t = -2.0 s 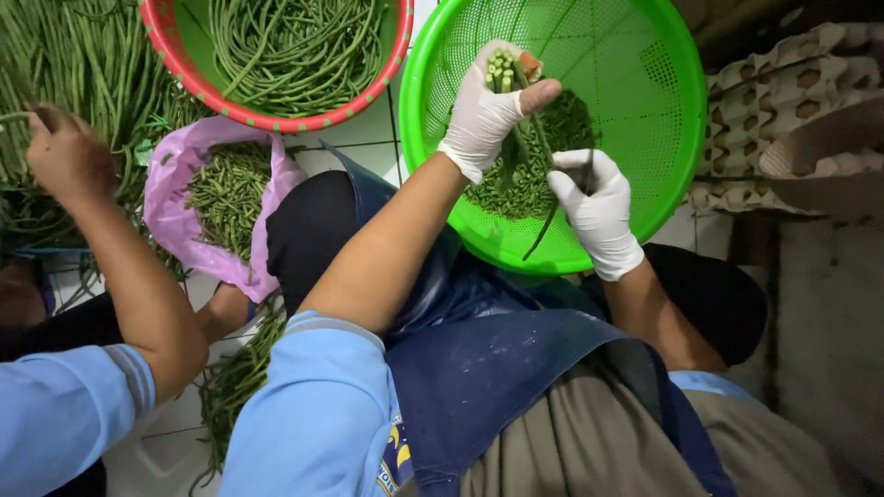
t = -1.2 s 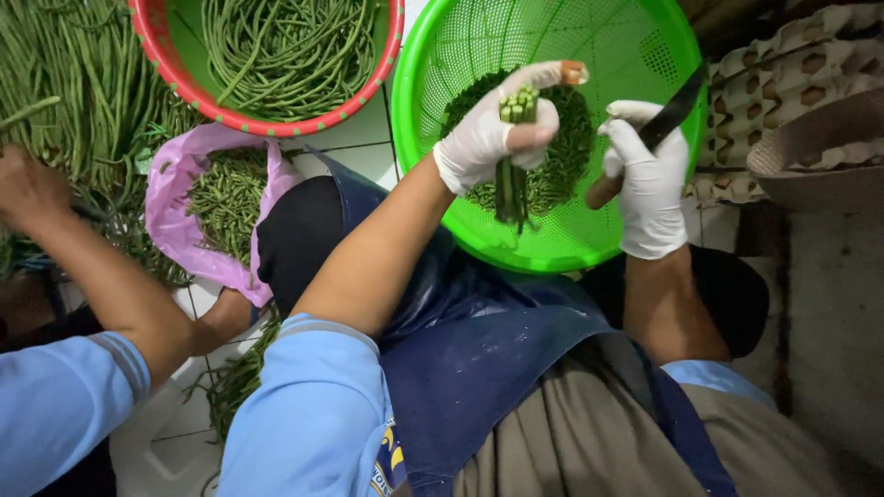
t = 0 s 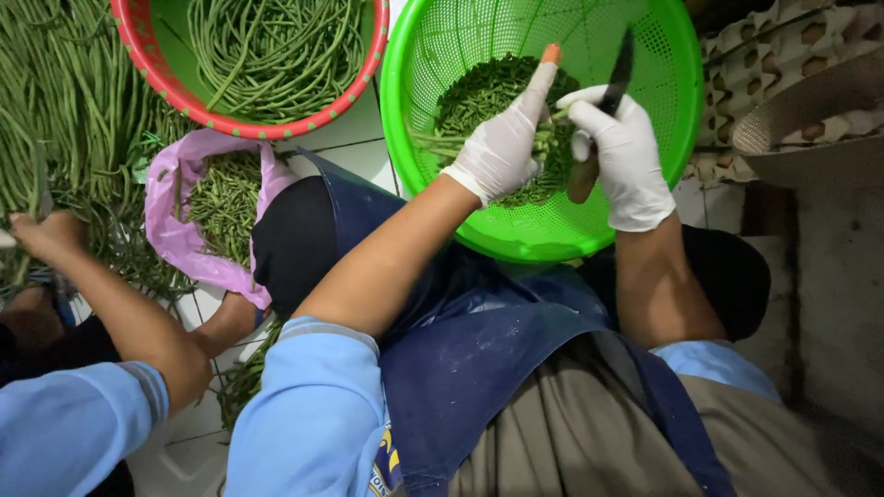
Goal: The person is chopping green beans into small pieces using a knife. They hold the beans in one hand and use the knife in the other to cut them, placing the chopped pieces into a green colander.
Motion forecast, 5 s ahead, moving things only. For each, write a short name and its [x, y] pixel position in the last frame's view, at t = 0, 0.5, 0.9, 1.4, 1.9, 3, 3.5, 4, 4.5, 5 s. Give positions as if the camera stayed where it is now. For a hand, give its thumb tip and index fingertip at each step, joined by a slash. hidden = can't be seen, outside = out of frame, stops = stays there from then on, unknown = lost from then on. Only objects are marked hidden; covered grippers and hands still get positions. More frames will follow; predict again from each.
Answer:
knife with wooden handle: [602, 117] [586, 139] [568, 153] [588, 135] [572, 154] [566, 156] [572, 138] [589, 130] [567, 162] [566, 148]
bunch of long green beans: [500, 144] [524, 134] [535, 148] [523, 161] [494, 134] [493, 145] [497, 154] [510, 145] [498, 131] [489, 140]
left hand: [527, 155]/[551, 54] [560, 147]/[554, 76] [545, 181]/[554, 73] [561, 184]/[551, 147] [528, 147]/[518, 121] [531, 154]/[529, 124] [540, 149]/[544, 113] [542, 157]/[534, 137] [528, 130]/[529, 116] [540, 154]/[541, 127]
right hand: [570, 107]/[564, 106] [536, 153]/[553, 90] [528, 157]/[537, 135] [546, 133]/[555, 120] [568, 138]/[570, 95] [554, 112]/[568, 86] [540, 125]/[548, 111] [560, 118]/[566, 87] [553, 143]/[560, 96] [559, 113]/[555, 105]

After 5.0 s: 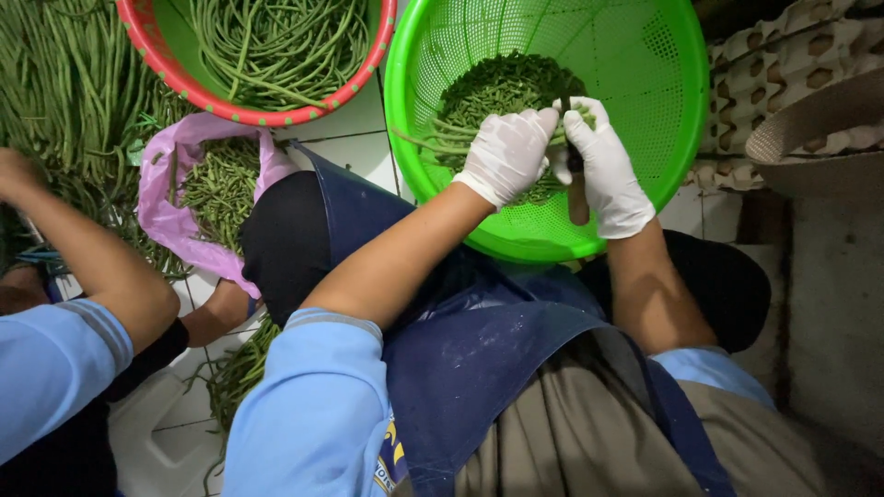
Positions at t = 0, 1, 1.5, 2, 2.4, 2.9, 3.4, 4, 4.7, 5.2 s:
knife with wooden handle: [572, 149] [601, 131] [575, 163] [571, 156] [577, 143] [586, 151] [582, 139] [599, 146] [572, 160] [585, 147]
bunch of long green beans: [495, 138] [513, 143] [503, 125] [500, 138] [500, 140] [503, 132] [498, 148] [502, 131] [497, 138] [500, 131]
left hand: [545, 155]/[548, 127] [550, 158]/[544, 134] [537, 136]/[535, 114] [544, 155]/[552, 129] [544, 150]/[554, 123] [540, 140]/[538, 118] [552, 138]/[563, 92] [534, 143]/[530, 118] [537, 133]/[541, 123] [535, 132]/[533, 112]
right hand: [567, 114]/[564, 106] [572, 115]/[570, 108] [567, 139]/[567, 91] [573, 118]/[568, 106] [580, 106]/[564, 108] [586, 127]/[574, 88] [557, 118]/[559, 126] [616, 123]/[600, 73] [568, 132]/[564, 112] [586, 110]/[598, 77]

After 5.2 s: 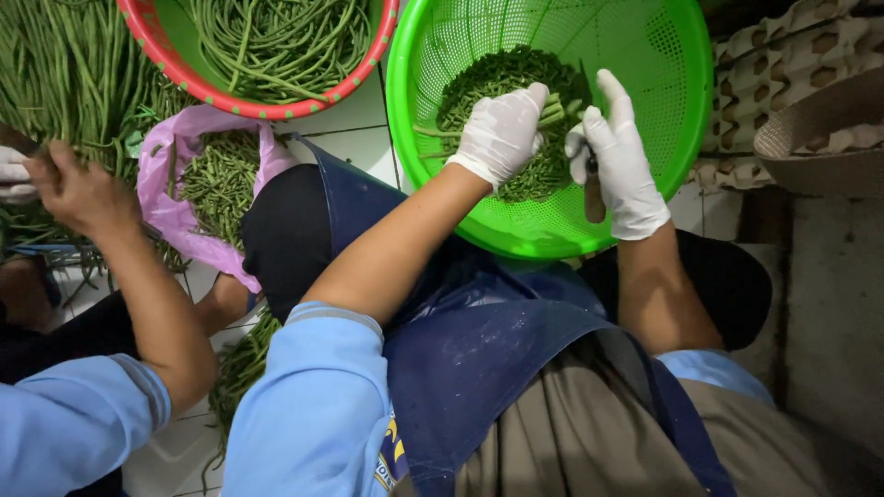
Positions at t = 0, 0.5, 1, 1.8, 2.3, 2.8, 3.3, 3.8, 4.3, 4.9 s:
knife with wooden handle: [588, 144] [600, 132] [628, 122] [588, 139] [589, 136] [580, 147] [584, 147] [572, 149] stops
bunch of long green beans: [503, 127] [524, 147] [519, 155] stops
left hand: [537, 128]/[536, 108] [547, 153]/[555, 129] [571, 124]/[566, 117] [566, 117]/[562, 123] [560, 111]/[557, 114] [550, 94]/[554, 94] [558, 100]/[552, 103] [558, 98]/[547, 103] [552, 99]/[546, 103] [557, 103]/[550, 109]
right hand: [591, 106]/[602, 72] [577, 118]/[569, 110] [605, 108]/[602, 104] [593, 121]/[582, 108] [603, 98]/[584, 85] [585, 118]/[568, 95] [586, 117]/[559, 92] [567, 124]/[561, 109] [565, 125]/[569, 116] [568, 119]/[562, 104]

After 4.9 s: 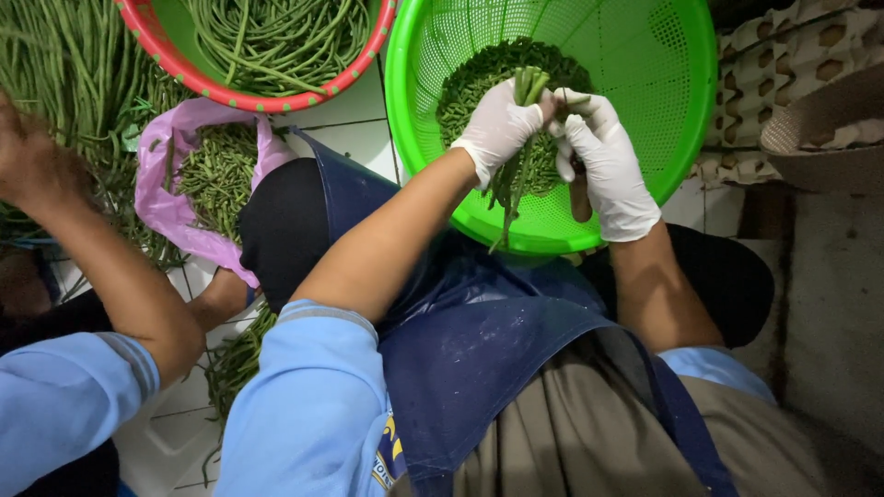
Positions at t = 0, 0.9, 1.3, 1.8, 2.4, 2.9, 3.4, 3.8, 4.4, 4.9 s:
knife with wooden handle: [572, 149] [588, 146] [599, 134] [585, 153] [564, 163] [594, 153] [584, 141] [606, 130] [577, 166] [578, 142]
bunch of long green beans: [514, 149] [519, 160] [532, 150] [512, 125] [500, 140] [518, 137] [526, 152] [527, 145] [515, 124] [514, 139]
left hand: [557, 98]/[550, 104] [559, 156]/[578, 84] [559, 155]/[577, 105] [539, 127]/[537, 110] [541, 112]/[535, 114] [543, 134]/[547, 98] [544, 154]/[567, 64] [551, 157]/[549, 134] [538, 128]/[537, 110] [542, 137]/[547, 119]
right hand: [567, 115]/[562, 99] [551, 137]/[562, 112] [567, 115]/[579, 121] [590, 119]/[581, 81] [558, 124]/[554, 101] [581, 101]/[611, 61] [552, 132]/[558, 127] [570, 117]/[571, 116] [569, 132]/[568, 86] [580, 103]/[566, 77]

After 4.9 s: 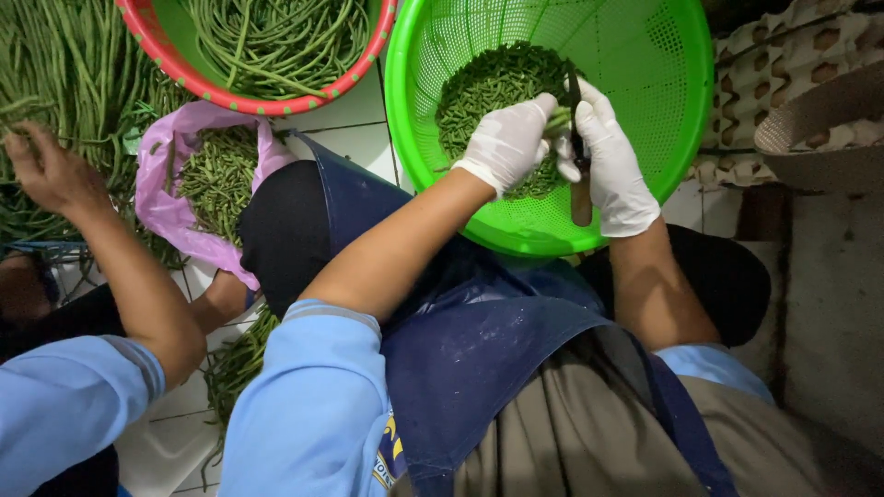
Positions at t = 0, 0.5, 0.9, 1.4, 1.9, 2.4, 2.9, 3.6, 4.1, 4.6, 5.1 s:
knife with wooden handle: [577, 144] [586, 134] [599, 128] [570, 170] [573, 160] [598, 140] [607, 130] [580, 170] [574, 157] [620, 133] [624, 136]
left hand: [541, 140]/[546, 121] [545, 143]/[552, 124] [549, 146]/[546, 126] [538, 128]/[540, 110] [550, 139]/[560, 125] [547, 146]/[557, 99] [547, 161]/[564, 115] [540, 131]/[538, 114] [544, 149]/[553, 131] [551, 134]/[569, 119] [547, 128]/[532, 148]
right hand: [578, 105]/[565, 80] [555, 114]/[564, 111] [566, 104]/[574, 109] [562, 129]/[566, 88] [571, 105]/[565, 104] [559, 131]/[564, 102] [569, 116]/[578, 121] [568, 135]/[572, 85] [572, 114]/[567, 112] [614, 98]/[604, 76] [590, 119]/[591, 88]

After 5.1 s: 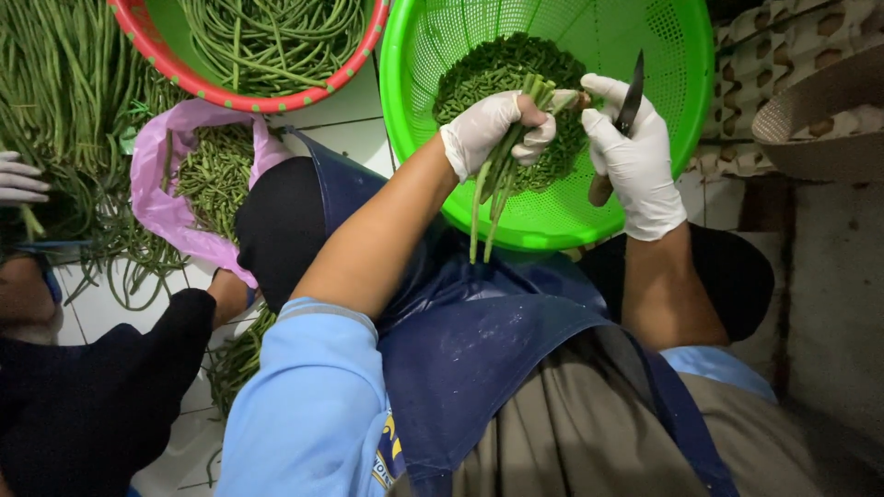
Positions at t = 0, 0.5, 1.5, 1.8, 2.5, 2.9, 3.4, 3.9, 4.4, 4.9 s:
knife with wooden handle: [620, 128] [608, 156] [607, 142] [590, 151] [557, 185] [552, 183] [553, 156] [554, 150] [568, 149] [554, 183]
bunch of long green beans: [507, 149] [518, 165] [504, 143] [510, 147] [505, 146] [507, 142] [509, 145] [514, 156] [518, 147] [511, 140]
left hand: [541, 121]/[526, 142] [556, 165]/[573, 94] [523, 147]/[516, 136] [526, 153]/[519, 140] [517, 150]/[514, 139] [517, 156]/[516, 129] [528, 147]/[529, 130] [528, 172]/[537, 102] [530, 154]/[528, 131] [520, 149]/[521, 129]
right hand: [585, 111]/[586, 80] [583, 127]/[578, 112] [624, 97]/[596, 95] [570, 115]/[565, 88] [540, 143]/[540, 113] [531, 144]/[535, 110] [550, 109]/[542, 103] [526, 135]/[531, 138] [554, 122]/[556, 92] [539, 145]/[539, 111]

